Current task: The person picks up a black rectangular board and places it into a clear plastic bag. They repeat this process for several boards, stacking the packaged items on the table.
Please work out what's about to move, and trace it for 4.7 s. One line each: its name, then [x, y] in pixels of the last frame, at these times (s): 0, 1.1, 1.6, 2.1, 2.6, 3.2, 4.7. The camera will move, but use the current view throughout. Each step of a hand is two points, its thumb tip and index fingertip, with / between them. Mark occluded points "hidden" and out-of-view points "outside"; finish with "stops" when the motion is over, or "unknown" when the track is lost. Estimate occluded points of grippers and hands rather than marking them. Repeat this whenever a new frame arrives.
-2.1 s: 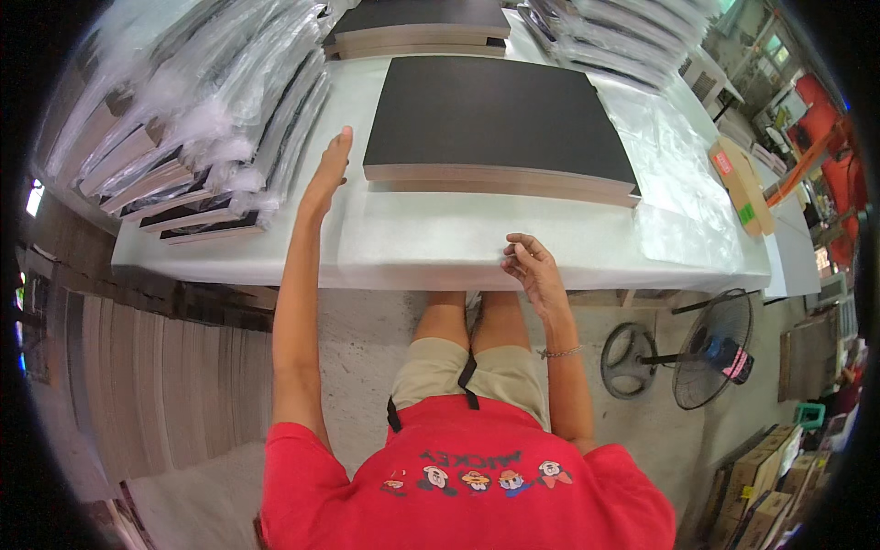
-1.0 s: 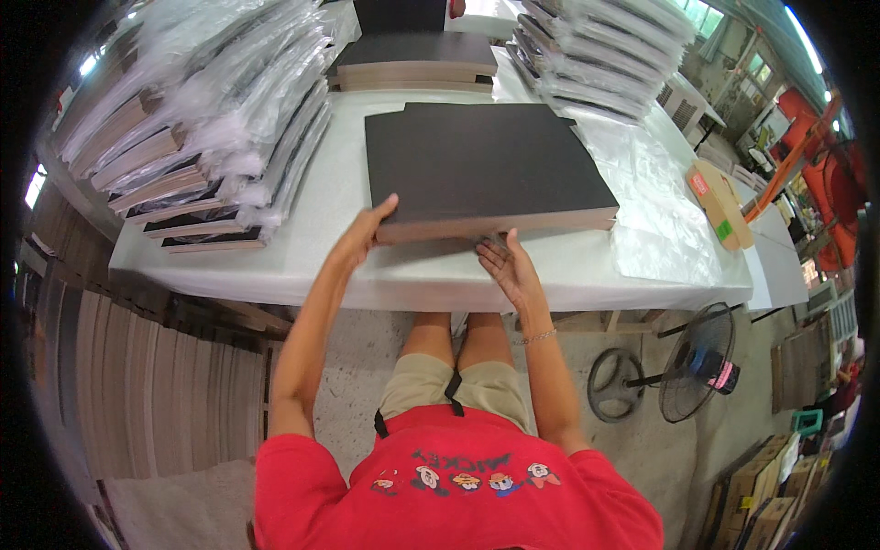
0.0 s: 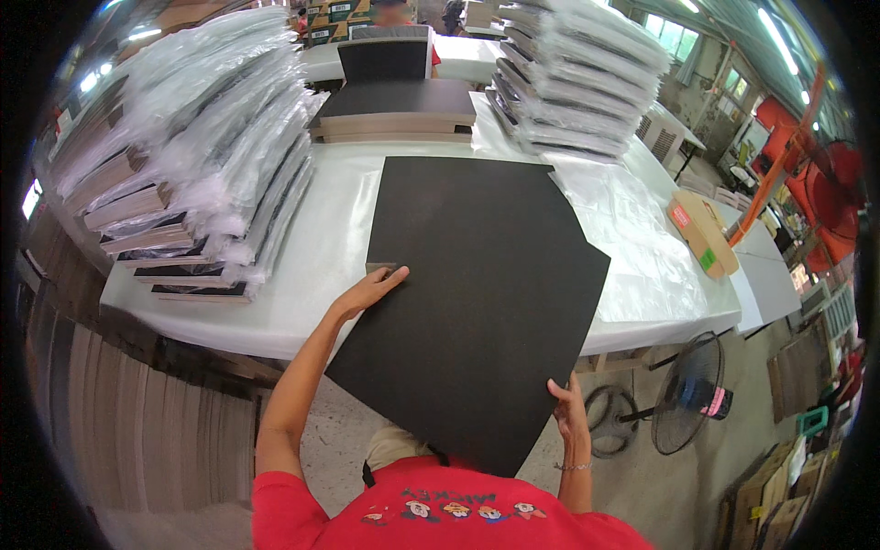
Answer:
stack of black boards: [474, 337] [473, 176] [478, 152] [513, 167] [542, 189] [547, 131] [485, 303]
left hand: [412, 269]/[394, 277] [365, 225]/[328, 191] [394, 215]/[372, 203] [483, 111]/[409, 85] [560, 137]/[490, 78] [438, 192]/[424, 187] [461, 304]/[419, 238]
right hand: [550, 381]/[558, 361] [589, 247]/[604, 218] [608, 231]/[605, 220] [611, 250]/[595, 228] [606, 264]/[590, 245] [718, 191]/[713, 179] [499, 383]/[487, 374]

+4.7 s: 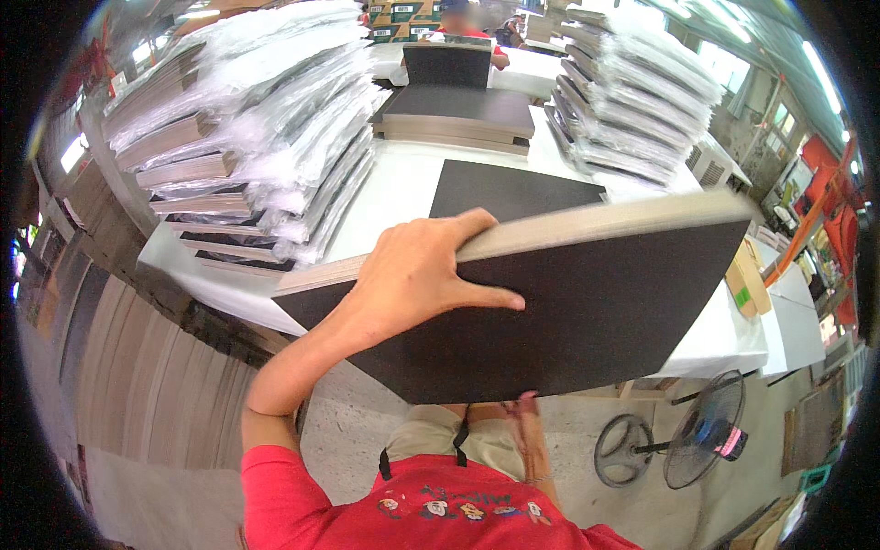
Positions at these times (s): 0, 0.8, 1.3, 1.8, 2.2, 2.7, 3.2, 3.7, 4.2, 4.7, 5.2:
stack of black boards: [529, 309] [479, 349] [478, 357] [479, 355] [476, 356] [479, 333] [497, 298] [490, 309] [500, 302] stops
left hand: [513, 303]/[480, 237] [511, 339]/[500, 287] [513, 348]/[513, 289] [504, 337]/[507, 273] [367, 337]/[349, 317] [376, 323]/[349, 297] [541, 276]/[510, 199] [567, 266]/[535, 211] [565, 244]/[538, 195] [554, 251]/[528, 201] [564, 243]/[544, 197]
right hand: [528, 393]/[517, 383] [466, 414]/[454, 413] [527, 358]/[544, 303] [523, 328]/[539, 296] [527, 343]/[550, 313] [598, 375]/[621, 343] [568, 373]/[581, 352] [561, 363]/[569, 345] [562, 368]/[574, 358] [593, 359]/[589, 365] [644, 312]/[650, 314]

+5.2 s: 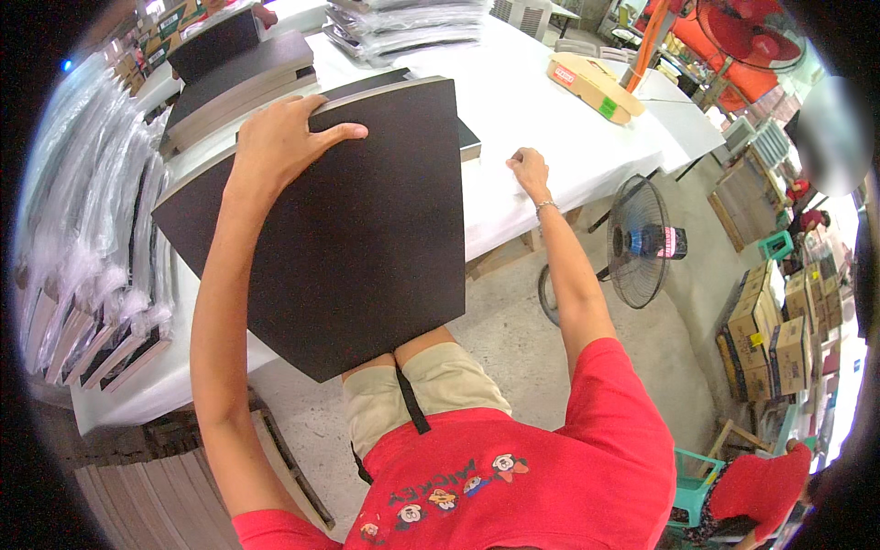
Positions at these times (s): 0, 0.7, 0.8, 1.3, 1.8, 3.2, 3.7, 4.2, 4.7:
stack of black boards: [344, 231] [321, 232] [321, 232] [321, 232] [321, 232] [345, 234] [339, 235] [327, 235] [318, 232]
clear plastic bag: [523, 124] [538, 126] [530, 136] [514, 346] [412, 362] [395, 366] [406, 365] [418, 382] [382, 434]
left hand: [357, 134]/[318, 103] [423, 177]/[421, 126] [468, 185]/[459, 116] [503, 313]/[498, 243] [337, 320]/[344, 316] [379, 362]/[384, 350] [382, 367]/[382, 355] [375, 367]/[373, 357] [332, 329]/[344, 318]
right hand: [507, 161]/[515, 160] [577, 92]/[578, 90] [553, 107]/[553, 103] [576, 221]/[577, 211] [594, 225]/[596, 223] [439, 306]/[456, 264] [440, 306]/[457, 269] [437, 307]/[457, 270] [364, 329]/[366, 310]

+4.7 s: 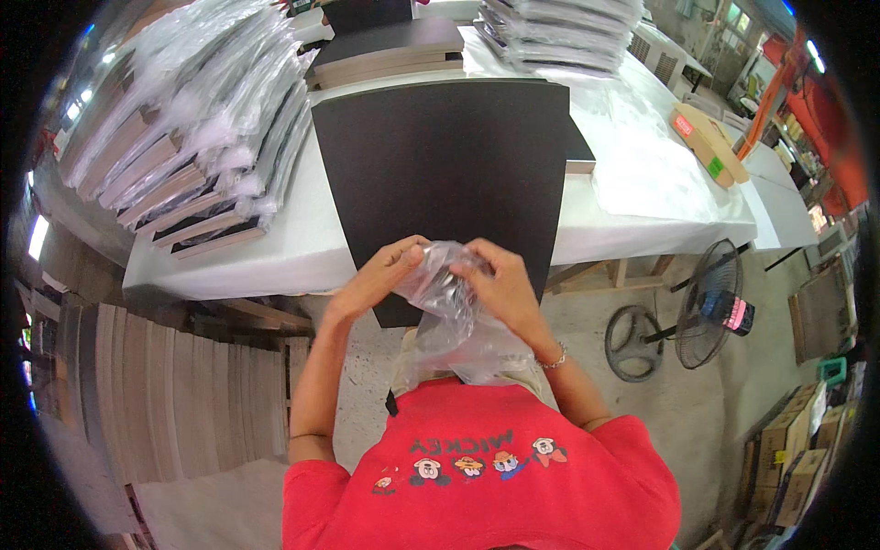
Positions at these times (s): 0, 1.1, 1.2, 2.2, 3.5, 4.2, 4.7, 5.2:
clear plastic bag: [457, 309] [476, 277] [476, 279] [451, 284] [464, 309] [479, 331] [389, 320] [503, 279]
left hand: [430, 256]/[440, 256] [442, 252]/[440, 251] [444, 252]/[441, 252] [435, 262]/[430, 264] [356, 314]/[347, 307] [368, 305]/[400, 308] [239, 275]/[276, 237] [357, 360]/[385, 332]
right hand: [454, 269]/[461, 256] [520, 233]/[532, 214] [520, 234]/[533, 210] [460, 269]/[447, 220] [555, 266]/[554, 256] [578, 270]/[552, 264] [541, 348]/[484, 340] [622, 231]/[606, 211]

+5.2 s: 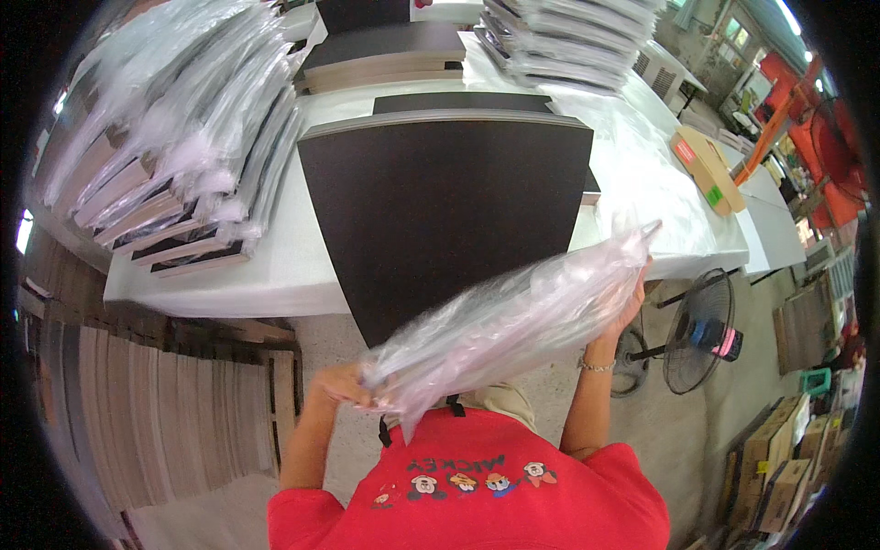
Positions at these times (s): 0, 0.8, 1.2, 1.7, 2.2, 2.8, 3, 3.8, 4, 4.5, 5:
black board with white back: hidden hidden [458, 243] [460, 257] [468, 301] [465, 444] [461, 452] [461, 481] [453, 491] [456, 474] [456, 474]
clear plastic bag: [509, 323] [435, 271] [496, 200] [499, 207] [489, 251] [464, 464] [461, 465] [461, 486] [453, 494] [456, 479] [456, 479]
clear plastic bag: [646, 179] [646, 179] [646, 179] [646, 179] [646, 179] [646, 179] [646, 179] [646, 179] [646, 179] [646, 179] [664, 204]
left hand: [355, 401]/[383, 371] [252, 275]/[250, 253] [278, 187]/[283, 132] [260, 226]/[270, 179] [235, 252]/[253, 208] [331, 421]/[335, 400] [352, 404]/[352, 387] [383, 355]/[366, 345] [380, 366]/[364, 354] [367, 330]/[344, 298] [324, 292]/[310, 253]
right hand: [629, 276]/[615, 252] [621, 284]/[585, 249] [611, 196]/[616, 154] [633, 177]/[614, 136] [664, 206]/[648, 176] [597, 404]/[586, 381] [562, 386]/[557, 363] [528, 348]/[537, 337] [529, 358]/[535, 348] [631, 235]/[635, 228] [673, 213]/[673, 213]

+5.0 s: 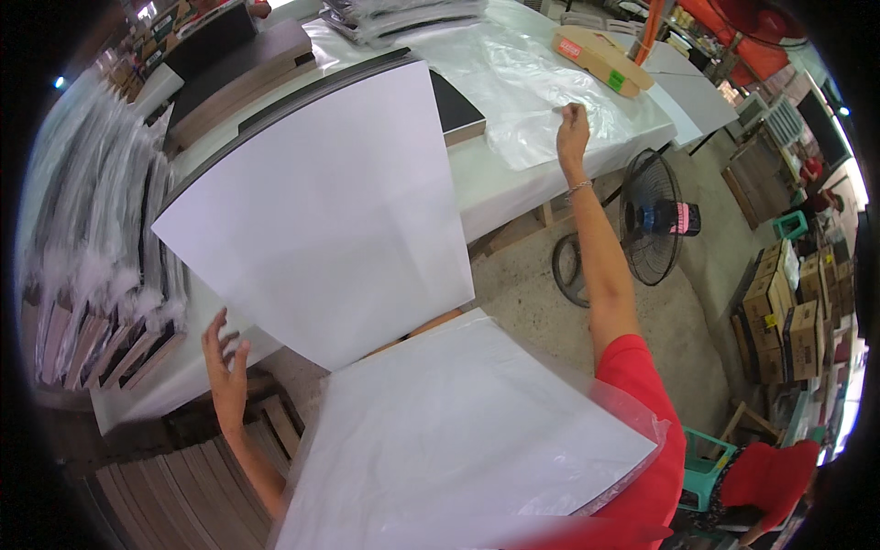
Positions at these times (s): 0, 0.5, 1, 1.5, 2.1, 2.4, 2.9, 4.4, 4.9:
clear plastic bag: [523, 99] [436, 303] [442, 280] [371, 325] [345, 333] [335, 358] [325, 322] [332, 251] [270, 172]
left hand: [247, 341]/[221, 311] [441, 367]/[452, 341] [315, 319]/[327, 318] [358, 284]/[379, 290] [327, 331]/[331, 331] [342, 335]/[345, 335] [240, 323]/[217, 307] [220, 341]/[207, 307] [158, 283]/[142, 234]
right hand: [565, 108]/[567, 108] [475, 265]/[445, 250] [624, 149]/[628, 147] [420, 301]/[397, 223] [396, 294]/[373, 232] [376, 326]/[340, 303] [401, 254]/[399, 247] [539, 176]/[497, 155] [451, 82]/[419, 54]

